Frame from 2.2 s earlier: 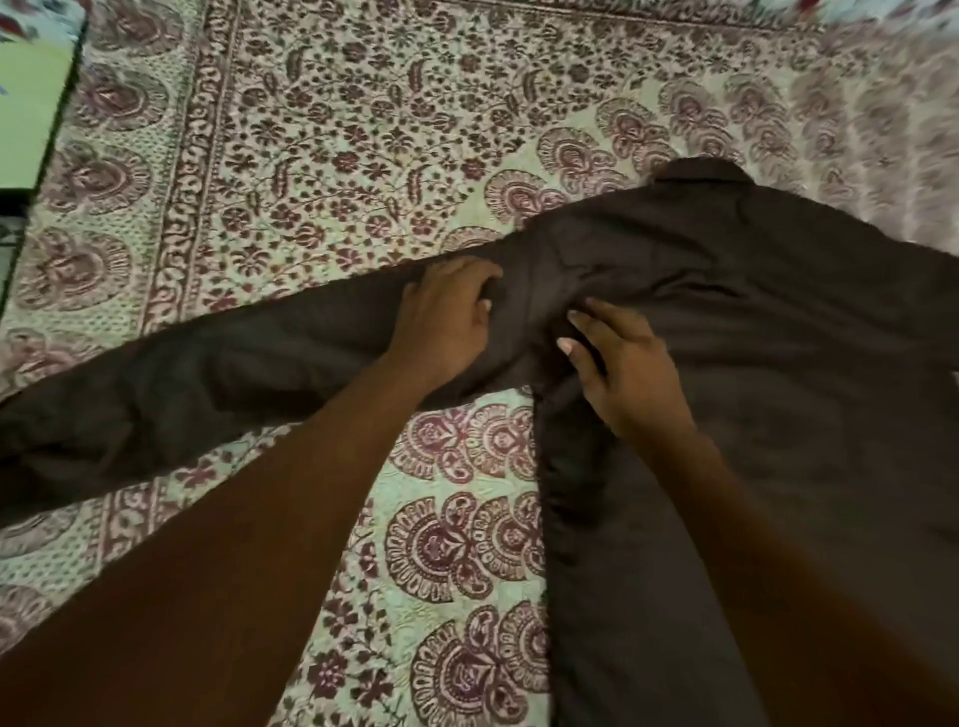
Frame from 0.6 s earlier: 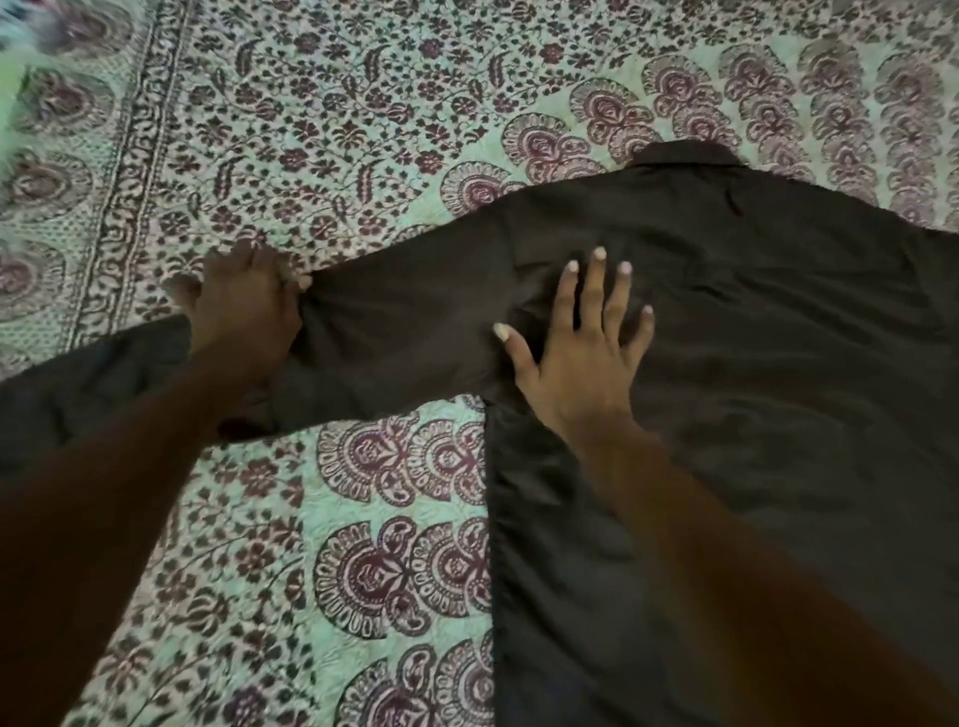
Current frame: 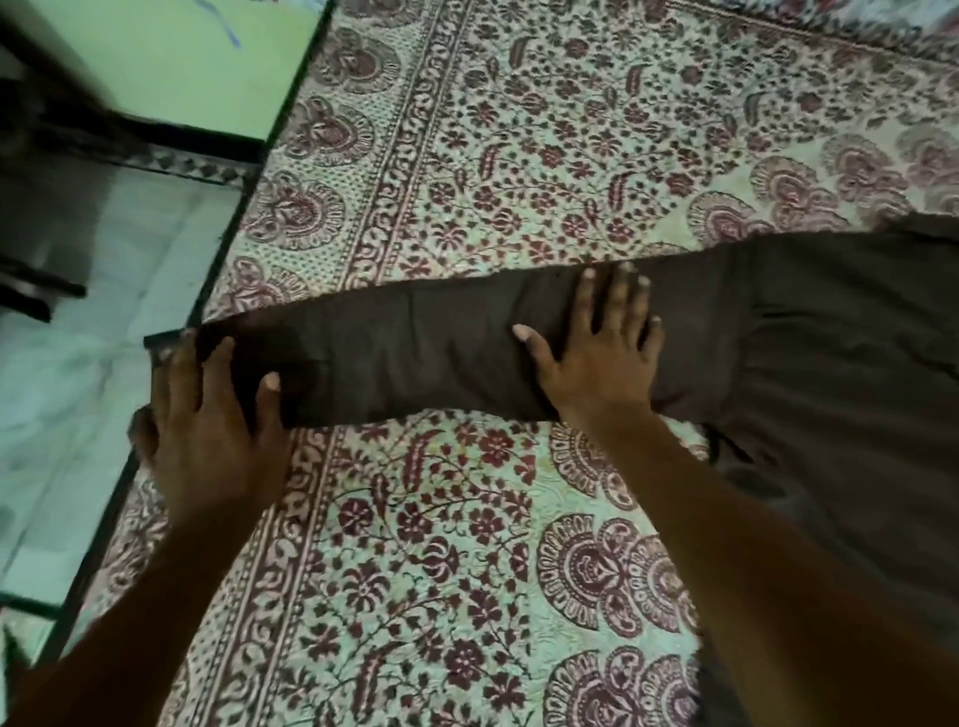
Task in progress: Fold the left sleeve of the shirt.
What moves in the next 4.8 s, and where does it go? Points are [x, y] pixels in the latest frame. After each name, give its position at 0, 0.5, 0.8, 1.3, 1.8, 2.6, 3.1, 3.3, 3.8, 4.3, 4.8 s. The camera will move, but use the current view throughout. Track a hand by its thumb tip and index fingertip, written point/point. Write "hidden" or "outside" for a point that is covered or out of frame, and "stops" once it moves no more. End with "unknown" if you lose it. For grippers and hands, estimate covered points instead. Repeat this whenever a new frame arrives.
dark brown long-sleeved shirt: [884, 465] [689, 383] [627, 372] [559, 361] [680, 434] outside outside outside outside outside outside
left hand: [268, 381]/[223, 348] [144, 370]/[149, 353] [142, 375]/[150, 361] [153, 376]/[162, 358] [314, 404]/[317, 347] [638, 433]/[635, 370] [736, 548]/[709, 561] [722, 559]/[703, 573] [745, 634]/[743, 564] outside outside
right hand: [523, 325]/[595, 275] [307, 343]/[372, 278] [258, 373]/[304, 302] [245, 398]/[248, 336] [378, 366]/[391, 314] [735, 502]/[786, 452] [774, 652]/[768, 576] [796, 624]/[791, 551] outside/[787, 671] outside outside

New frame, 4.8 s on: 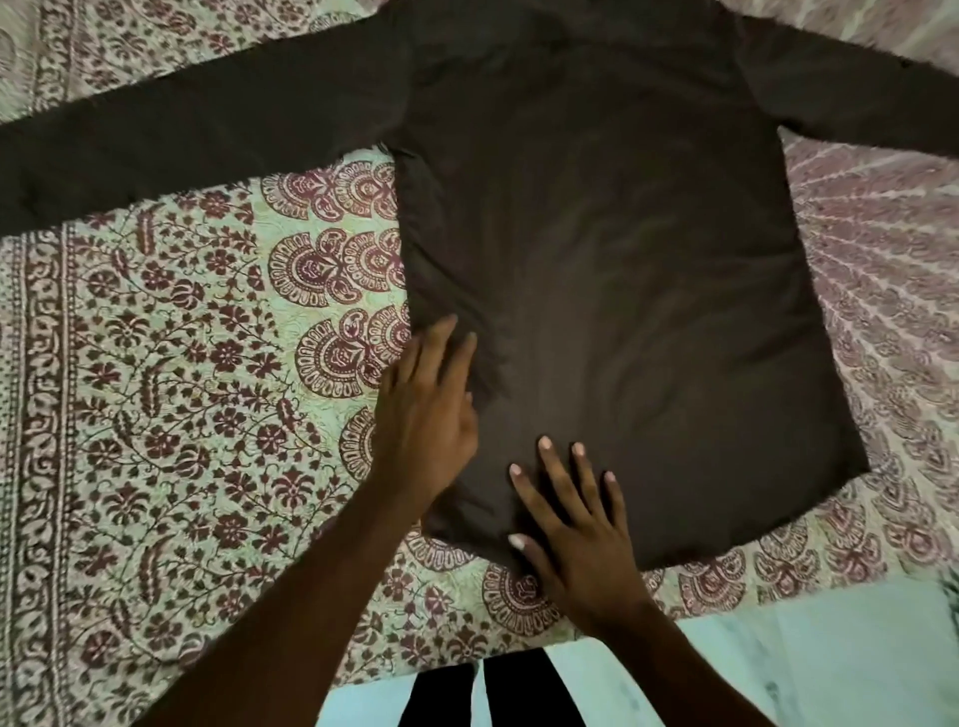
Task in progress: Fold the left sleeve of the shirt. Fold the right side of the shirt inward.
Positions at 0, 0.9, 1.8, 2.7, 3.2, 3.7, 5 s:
dark brown long-sleeved shirt: [607, 247] [607, 248] [615, 257] [604, 255] [614, 246] [609, 260] [375, 112]
left hand: [467, 407]/[468, 338] [536, 377]/[519, 308] [542, 437]/[507, 359] [528, 317]/[497, 250] [532, 317]/[500, 246] [545, 467]/[532, 376] outside
right hand: [520, 529]/[522, 469] [564, 342]/[572, 292] [764, 434]/[811, 407] [598, 258]/[619, 216] [713, 332]/[768, 304] [758, 446]/[808, 424] [101, 200]/[124, 185]

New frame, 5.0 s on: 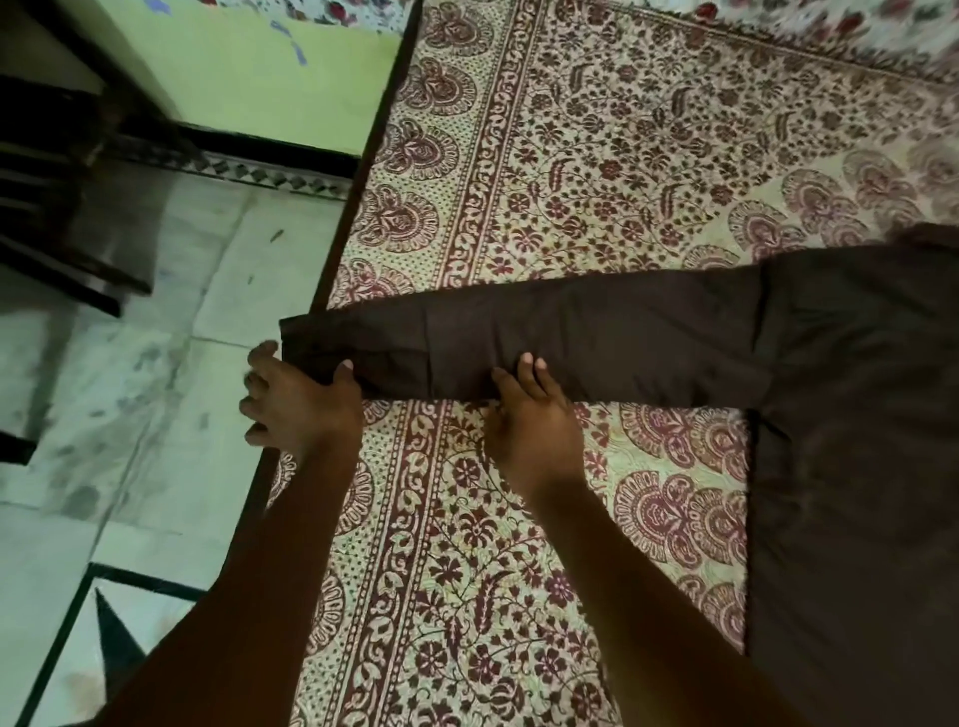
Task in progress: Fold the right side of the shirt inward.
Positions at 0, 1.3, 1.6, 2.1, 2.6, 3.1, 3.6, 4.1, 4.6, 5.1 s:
dark brown long-sleeved shirt: [869, 465] outside outside outside outside outside outside outside outside outside
left hand: [340, 366]/[277, 350] [794, 371]/[793, 304] [937, 396]/[951, 324] [938, 432]/[953, 360] outside outside [911, 471]/[884, 413] [856, 493]/[838, 430] [847, 496]/[831, 427] [854, 493]/[836, 428]
right hand: [497, 402]/[498, 373] outside outside outside outside outside outside [852, 262]/[864, 256] [851, 256]/[867, 251] [891, 375]/[903, 322]

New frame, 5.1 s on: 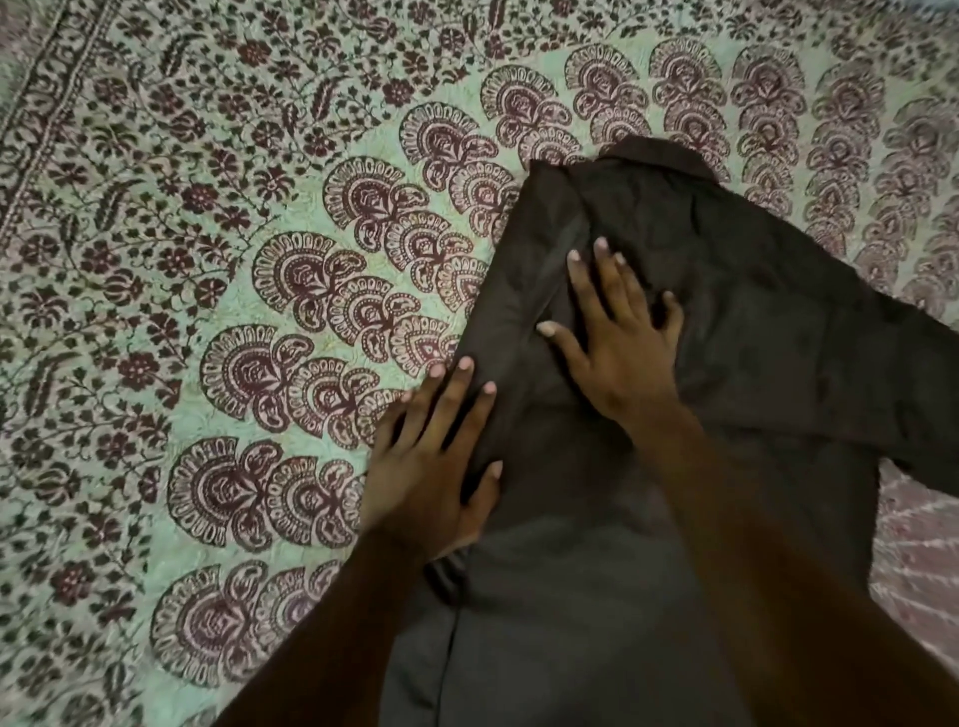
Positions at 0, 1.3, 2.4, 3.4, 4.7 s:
dark brown long-sleeved shirt: [644, 457] [624, 637] [621, 641] [637, 574] [644, 535]
left hand: [492, 463]/[481, 386] outside outside [477, 637]/[456, 534] [470, 636]/[453, 525]
right hand: [550, 322]/[580, 259] outside [436, 688]/[432, 585] [504, 407]/[499, 328] [516, 396]/[530, 313]

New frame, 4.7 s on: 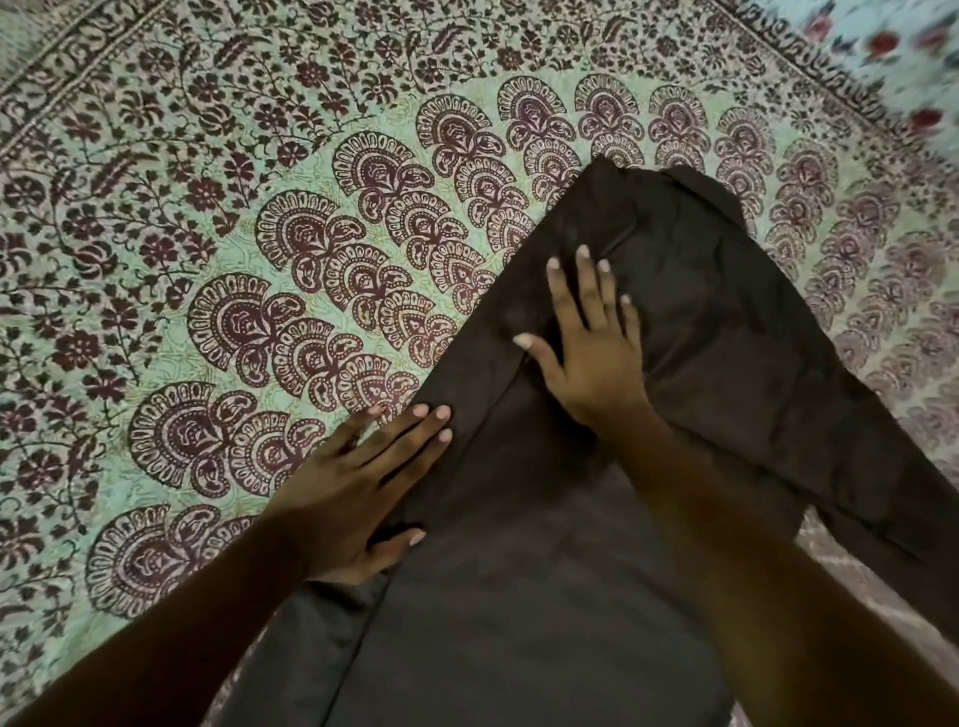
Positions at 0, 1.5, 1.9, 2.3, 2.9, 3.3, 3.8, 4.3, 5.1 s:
dark brown long-sleeved shirt: [599, 480] [595, 516] [624, 499] [663, 526] [736, 697] [621, 611] [585, 570] [595, 553] [584, 544]
left hand: [417, 525]/[435, 424] [738, 549]/[750, 473] [785, 538]/[778, 455] [784, 505]/[778, 453] [680, 595]/[654, 474] [408, 621]/[438, 561] [353, 643]/[400, 591] [355, 703]/[387, 597] [352, 714]/[395, 586]
right hand: [528, 333]/[562, 270] [868, 528]/[869, 523] [917, 527]/[952, 547] [953, 539]/outside outside outside outside outside [627, 492]/[647, 492]

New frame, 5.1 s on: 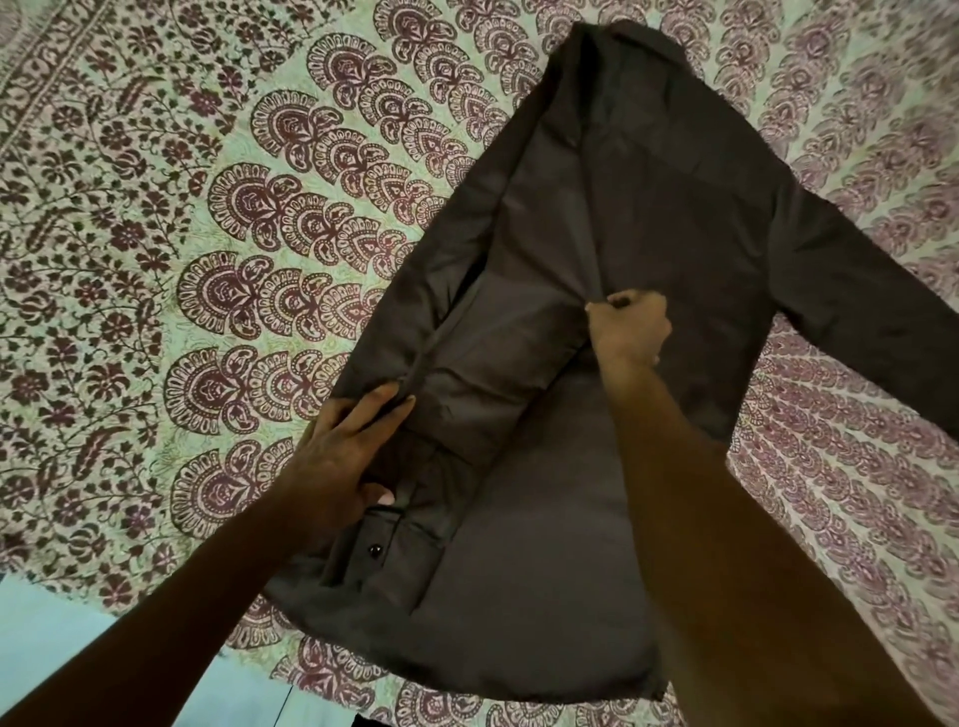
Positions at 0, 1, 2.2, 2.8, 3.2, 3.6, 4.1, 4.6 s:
dark brown long-sleeved shirt: [562, 345] [573, 347] [582, 312] [575, 322] [582, 321] [585, 318] stops
left hand: [387, 501]/[406, 394] [488, 300]/[483, 244] [480, 301]/[478, 238] [480, 301]/[478, 240] [481, 300]/[478, 239] [481, 301]/[480, 241] [503, 216]/[499, 176] [576, 102]/[590, 78]
right hand: [598, 306]/[614, 300] [585, 190]/[541, 139] [546, 200]/[554, 203] [550, 191]/[587, 204] [626, 246]/[597, 289] [594, 250]/[608, 243] [590, 258]/[604, 264] [597, 273]/[597, 294]

